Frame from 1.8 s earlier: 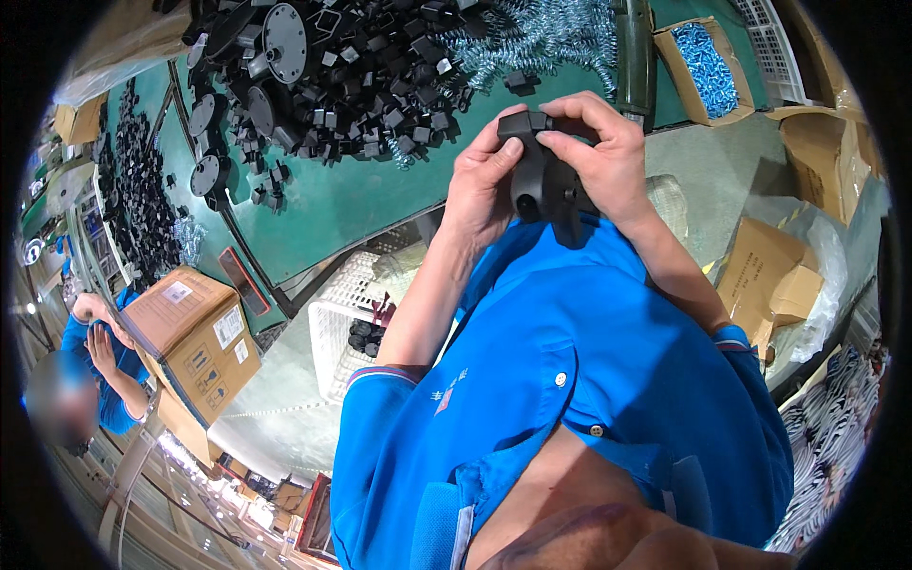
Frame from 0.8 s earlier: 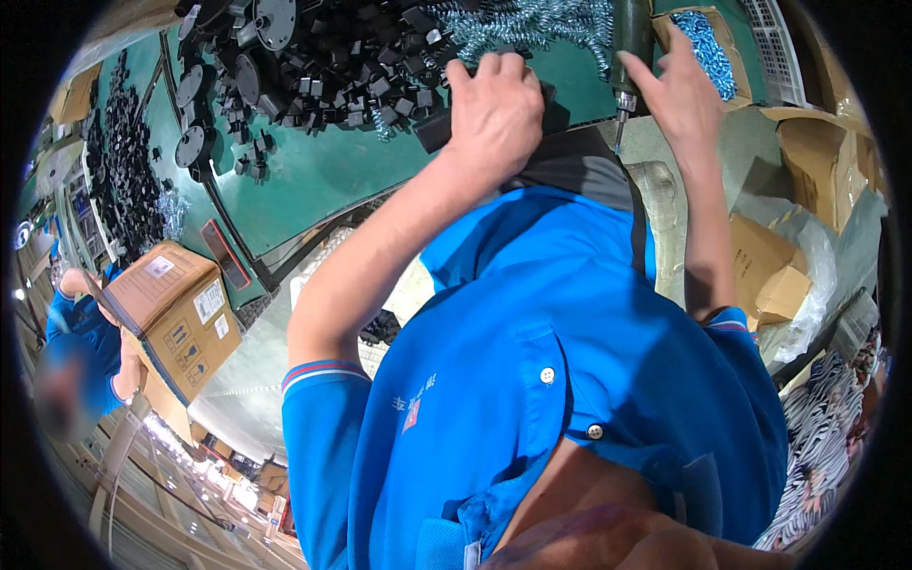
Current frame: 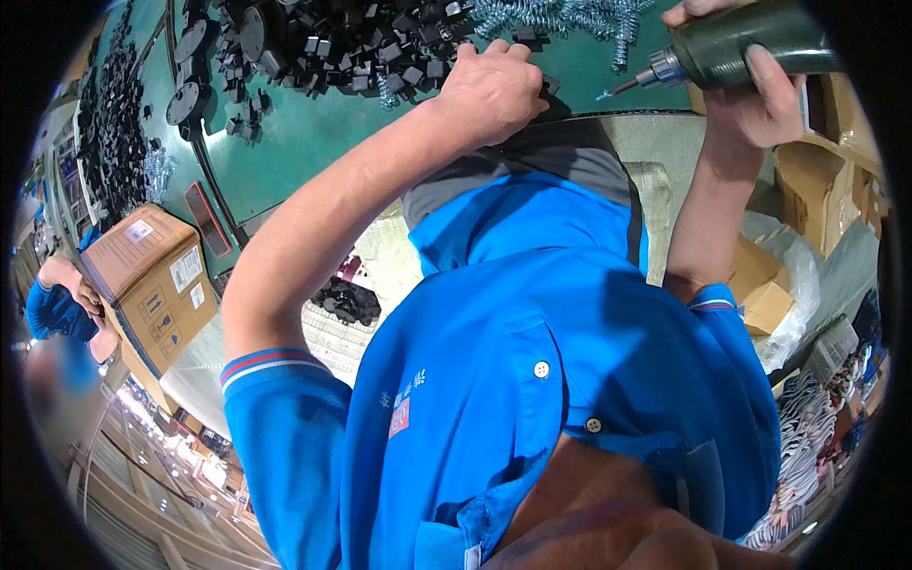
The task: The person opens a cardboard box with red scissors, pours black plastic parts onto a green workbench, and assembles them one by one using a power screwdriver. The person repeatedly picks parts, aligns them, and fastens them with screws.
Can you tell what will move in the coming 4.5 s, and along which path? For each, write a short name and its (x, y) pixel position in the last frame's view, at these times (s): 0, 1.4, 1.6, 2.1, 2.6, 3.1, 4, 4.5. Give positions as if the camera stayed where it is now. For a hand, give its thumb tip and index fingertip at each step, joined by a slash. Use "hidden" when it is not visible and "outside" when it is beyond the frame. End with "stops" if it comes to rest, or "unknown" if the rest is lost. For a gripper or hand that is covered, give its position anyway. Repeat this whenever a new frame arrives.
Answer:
black plastic joint housing: (499, 97) (495, 99) (499, 96) (489, 109) (488, 105) (489, 105) (492, 104) (315, 325)
dark green power screwdriver: (748, 43) (737, 52) (725, 37) (730, 67) (701, 50) (687, 50) (672, 26) (651, 28)
left hand: (533, 107)/(518, 86) (547, 105)/(535, 79) (535, 107)/(530, 74) (541, 118)/(531, 98) (543, 119)/(534, 95) (545, 118)/(535, 101) (544, 117)/(534, 96) (304, 303)/(297, 303)

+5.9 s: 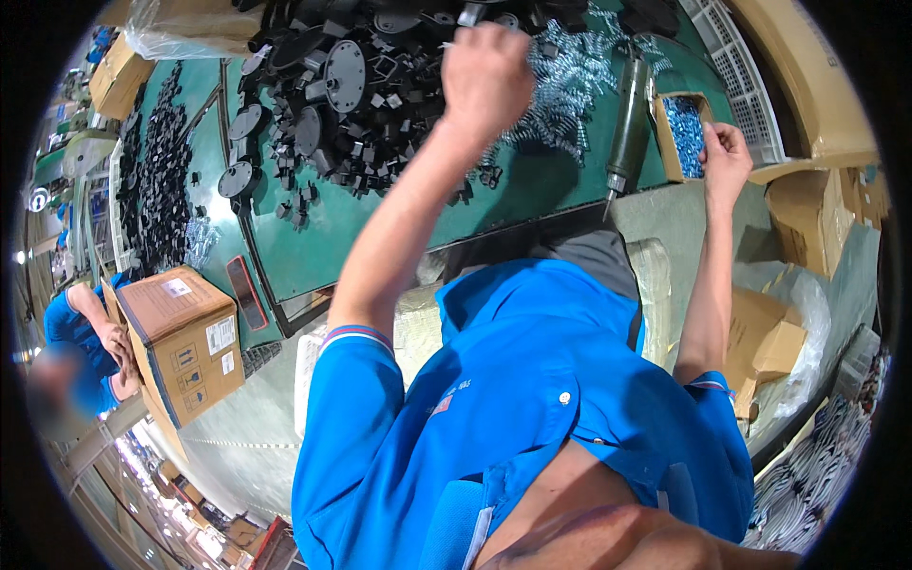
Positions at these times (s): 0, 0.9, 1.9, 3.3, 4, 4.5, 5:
small black plastic latch block: hidden (488, 175) (495, 149) (487, 147) (491, 157) (494, 165) (522, 167)
blue metal coil spring: hidden hidden hidden (516, 132) (524, 123) (557, 164) (542, 167)
small blue screw: (707, 154) (600, 226) (600, 225) hidden hidden hidden hidden
left hand: (519, 65)/(523, 43) (536, 229)/(535, 202) (511, 151)/(506, 129) (511, 119)/(511, 117) (508, 120)/(505, 139) (492, 174)/(504, 149) (531, 182)/(527, 153)
right hand: (704, 126)/(706, 130) (604, 229)/(602, 220) (605, 226)/(604, 217) (526, 140)/(523, 127) (526, 116)/(522, 109) (550, 169)/(554, 155) (551, 181)/(543, 153)

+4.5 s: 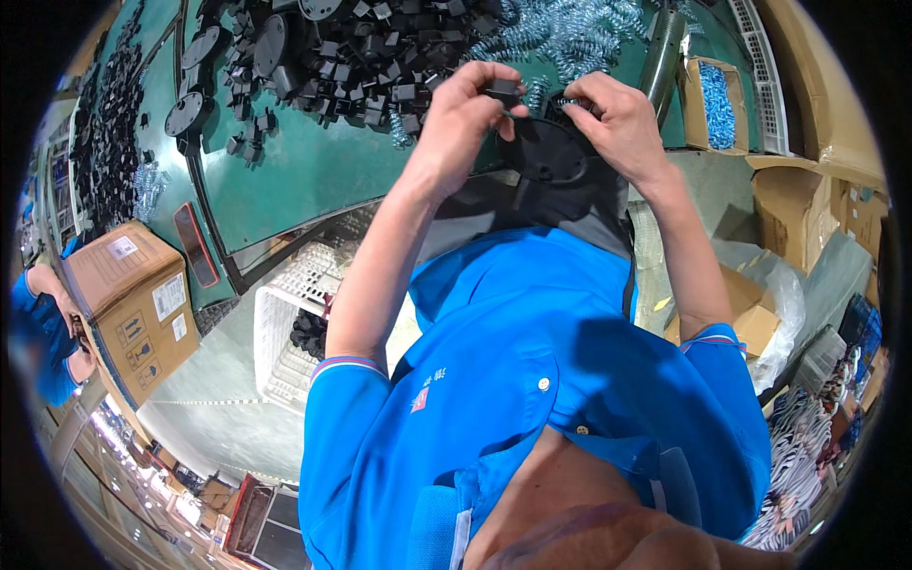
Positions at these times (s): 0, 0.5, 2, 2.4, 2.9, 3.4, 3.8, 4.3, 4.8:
black plastic joint housing: (547, 150) (547, 150) (559, 159) (558, 166) (564, 179) (572, 243) (549, 237) (517, 238) (464, 261)
small black plastic latch block: (503, 93) (543, 97) (540, 114) (546, 116) hidden hidden hidden hidden hidden
left hand: (500, 102)/(517, 76) (554, 116)/(550, 82) (554, 142)/(530, 103) (565, 142)/(539, 122) (546, 131)/(559, 111) (555, 207)/(575, 183) (537, 193)/(557, 172) (520, 190)/(537, 184) (471, 213)/(482, 214)
right hand: (568, 108)/(574, 94) (577, 120)/(569, 87) (577, 110)/(579, 87) (567, 112)/(579, 95) (579, 132)/(593, 113) (590, 199)/(600, 175) (568, 196)/(575, 171) (536, 199)/(552, 181) (550, 138)/(565, 116)

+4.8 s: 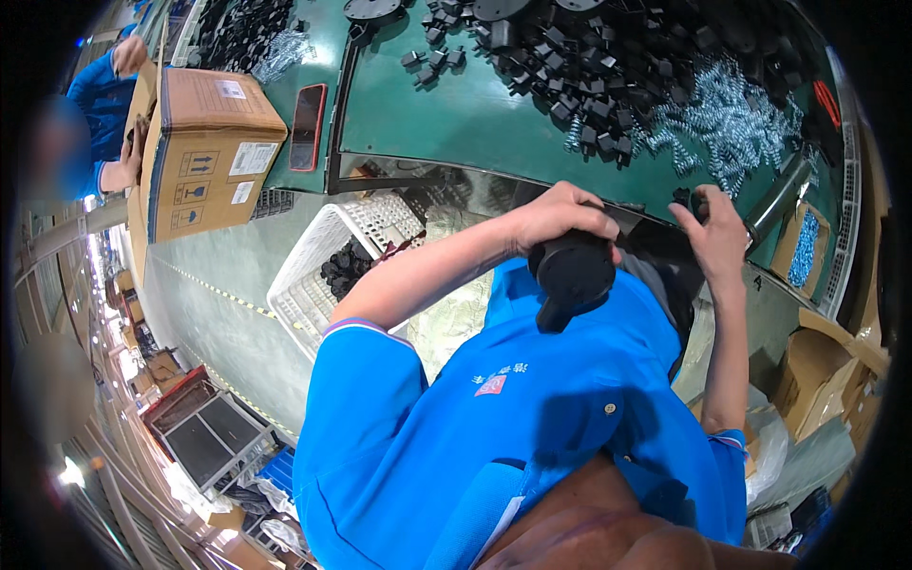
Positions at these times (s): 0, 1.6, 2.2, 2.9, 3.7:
black plastic joint housing: (574, 271) (618, 131) (639, 160) (642, 168) (632, 175)
small black plastic cap: (690, 202) hidden (674, 149) (669, 159) (666, 170)
left hand: (610, 232)/(612, 239) (656, 101)/(648, 113) (649, 170)/(670, 121) (653, 178)/(652, 145) (646, 179)/(644, 152)
right hand: (681, 209)/(699, 197) (700, 123)/(680, 97) (674, 149)/(672, 150) (672, 162)/(670, 156) (690, 194)/(707, 172)

